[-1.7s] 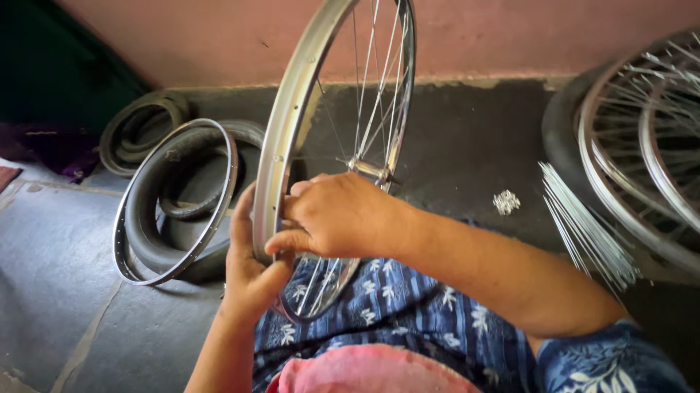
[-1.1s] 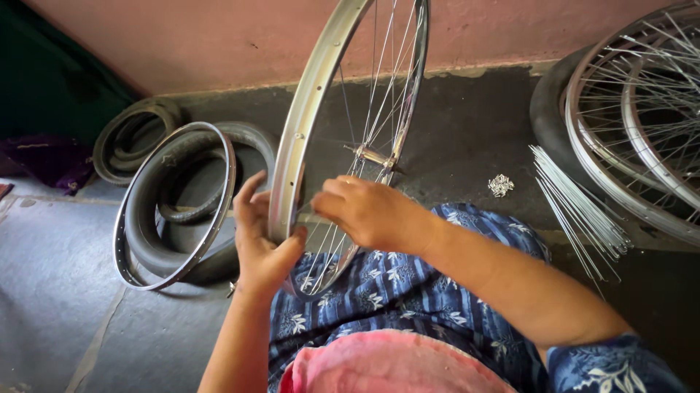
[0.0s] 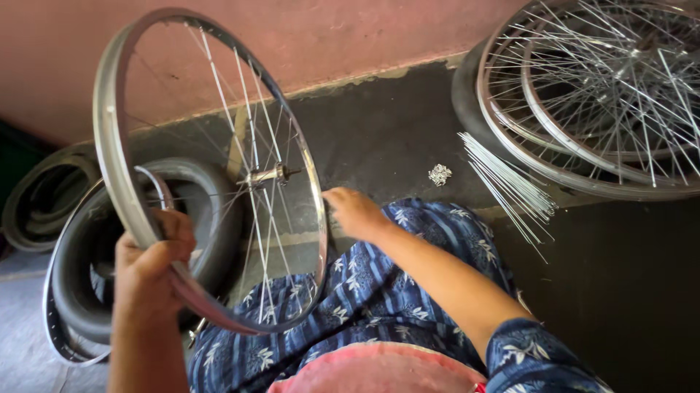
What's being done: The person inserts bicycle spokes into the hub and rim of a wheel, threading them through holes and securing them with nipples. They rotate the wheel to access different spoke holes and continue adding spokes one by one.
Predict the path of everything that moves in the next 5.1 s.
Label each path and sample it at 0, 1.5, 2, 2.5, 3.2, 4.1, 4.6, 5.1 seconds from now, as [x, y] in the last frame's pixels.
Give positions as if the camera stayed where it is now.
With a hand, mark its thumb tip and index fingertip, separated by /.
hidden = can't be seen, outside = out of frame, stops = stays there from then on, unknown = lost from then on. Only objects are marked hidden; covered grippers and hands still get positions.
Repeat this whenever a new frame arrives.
partly laced bicycle wheel: [224, 175] [224, 163] [233, 168] [245, 170] [249, 173] [249, 179] [263, 167] [269, 158]
left hand: [175, 249]/[172, 246] [124, 247]/[121, 241] [161, 263]/[156, 255] [199, 265]/[188, 247] [250, 239]/[241, 204] [273, 239]/[254, 199] [304, 224]/[294, 201] [324, 195]/[314, 175]
right hand: [333, 214]/[323, 193] [429, 167]/[430, 165] [391, 154]/[389, 155] [259, 218]/[259, 210] [253, 203]/[262, 201] [266, 213]/[272, 200] [387, 229]/[380, 227] [464, 243]/[459, 234]

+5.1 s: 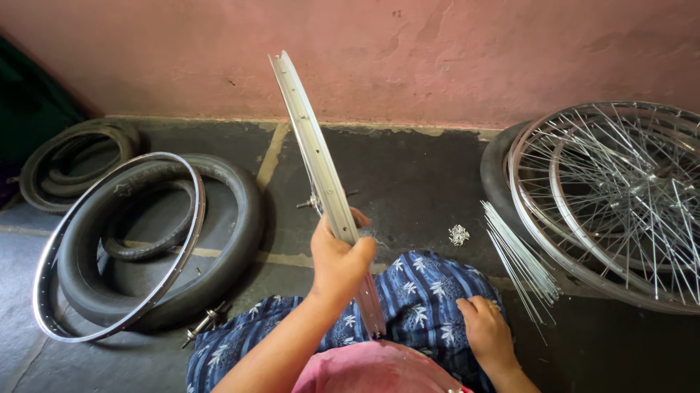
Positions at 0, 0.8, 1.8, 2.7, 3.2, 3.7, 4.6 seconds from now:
partly laced bicycle wheel: [326, 196] [332, 204] [343, 204] [343, 204] [344, 203] stops
left hand: [365, 241]/[361, 222] [360, 261]/[365, 241] [379, 250]/[387, 249] [387, 250]/[394, 246] [399, 294]/[393, 235] [398, 296]/[388, 233] [404, 295]/[394, 235]
right hand: [462, 310]/[459, 300] [394, 339]/[393, 332] [402, 262]/[404, 254] [399, 262]/[391, 254] [392, 264]/[390, 252] [404, 277]/[395, 260] [405, 274]/[399, 258]

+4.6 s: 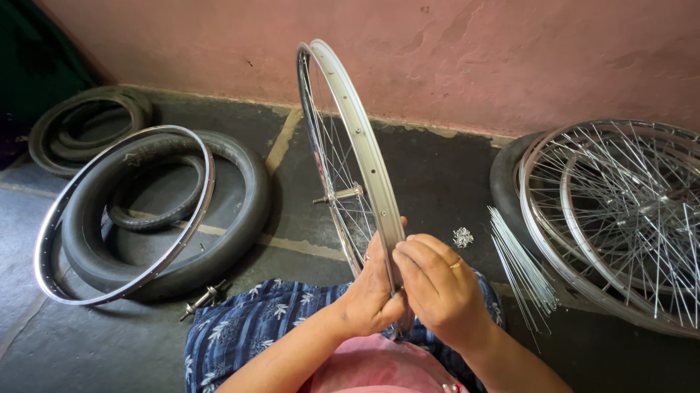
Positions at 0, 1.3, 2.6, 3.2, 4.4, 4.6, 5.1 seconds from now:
partly laced bicycle wheel: [353, 190] [351, 193] [327, 183] [317, 174] [297, 170] stops
single metal spoke: hidden hidden hidden hidden [478, 219] [453, 179] [399, 188]
left hand: [399, 289]/[396, 228] [393, 294]/[391, 231] [323, 272]/[333, 207] [244, 256]/[238, 242] [209, 223]/[197, 205] [207, 223]/[194, 203] [209, 213]/[194, 191]
right hand: [404, 268]/[400, 251] [391, 268]/[391, 256] [392, 278]/[396, 265] [501, 301]/[516, 294] [482, 268]/[484, 250] [457, 219]/[460, 204] [456, 183]/[437, 187]

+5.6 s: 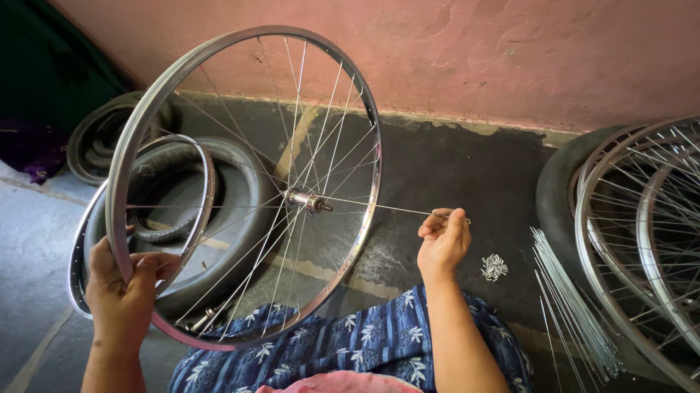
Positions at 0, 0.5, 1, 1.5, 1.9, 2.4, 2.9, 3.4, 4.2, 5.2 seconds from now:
partly laced bicycle wheel: [260, 192] [260, 193] [263, 193] [269, 195] [284, 200] [291, 205] [283, 206] [274, 212] [261, 215] [243, 232]
single metal spoke: [392, 209] [389, 207] [393, 211] [350, 203] [319, 201] [326, 206] [275, 202] [246, 170] [244, 180] hidden
left hand: [146, 258]/[127, 230] [147, 262]/[129, 233] [151, 263]/[132, 235] [167, 273]/[146, 246] [130, 290]/[165, 250] [261, 197]/[267, 191] [202, 184]/[205, 185] [227, 130]/[187, 132] [189, 134]/[205, 122] [165, 316]/[167, 283]
right hand: [464, 211]/[441, 213] [461, 213]/[438, 215] [467, 215]/[443, 219] [414, 210]/[397, 213] [342, 210]/[342, 205] [346, 216]/[345, 210] [345, 218]/[353, 203] [334, 225]/[332, 216] [327, 230]/[327, 220] [174, 314]/[175, 257]

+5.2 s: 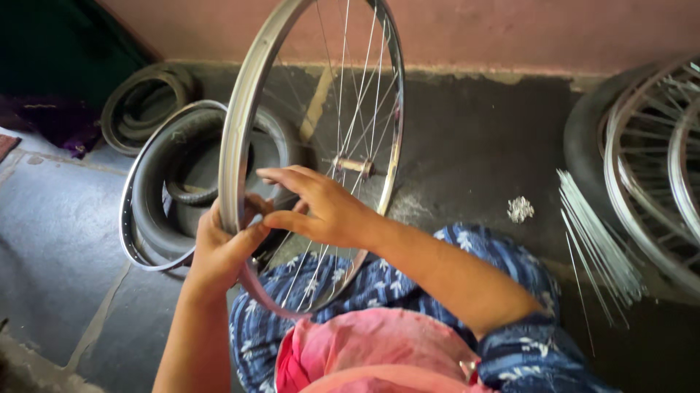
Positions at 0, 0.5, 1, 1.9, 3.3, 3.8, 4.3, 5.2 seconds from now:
partly laced bicycle wheel: [319, 158] [310, 158] [298, 158] [314, 137] [354, 174] [353, 176] [366, 178] [360, 183]
small spoke nipple: hidden hidden hidden hidden hidden hidden [457, 268] [411, 239]
left hand: [264, 226]/[261, 202] [277, 262]/[266, 221] [276, 273]/[273, 242] [260, 258]/[257, 220] [395, 279]/[415, 264] [409, 238]/[416, 236] [415, 232]/[421, 233] [416, 228]/[422, 226]
right hand: [276, 220]/[269, 177] [299, 226]/[283, 211] [297, 218]/[287, 198] [509, 203]/[508, 203] [404, 329]/[404, 323] [406, 322]/[404, 316] [464, 270]/[464, 262] [420, 251]/[417, 240]

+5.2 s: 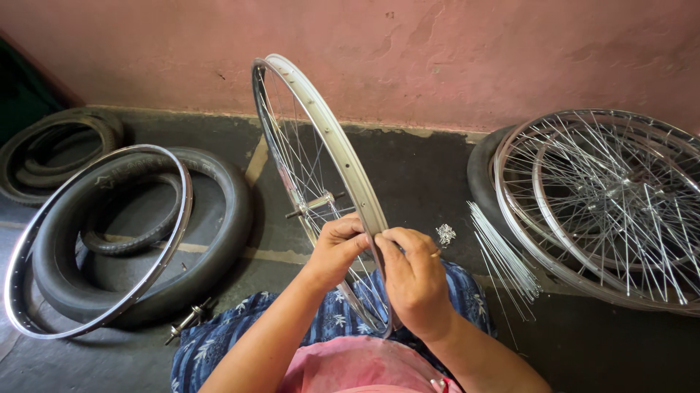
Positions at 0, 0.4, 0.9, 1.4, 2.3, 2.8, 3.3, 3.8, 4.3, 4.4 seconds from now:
partly laced bicycle wheel: [325, 199] [323, 199] [319, 201] [321, 198] [320, 200] [321, 199] [319, 201] [320, 200] [274, 201] [270, 196]
left hand: [372, 238]/[376, 237] [374, 239]/[378, 240] [369, 243]/[374, 242] [366, 244]/[371, 245] [366, 245]/[377, 245] [366, 245]/[370, 243] [356, 242]/[370, 227] [364, 236]/[376, 230] [242, 144]/[222, 121] [229, 141]/[213, 110]
right hand: [381, 247]/[380, 235] [387, 251]/[381, 242] [383, 264]/[377, 249] [374, 303]/[395, 281] [372, 308]/[390, 289] [371, 308]/[387, 290] [370, 307]/[385, 289] [371, 304]/[387, 284] [296, 368]/[280, 317] [299, 337]/[281, 309]

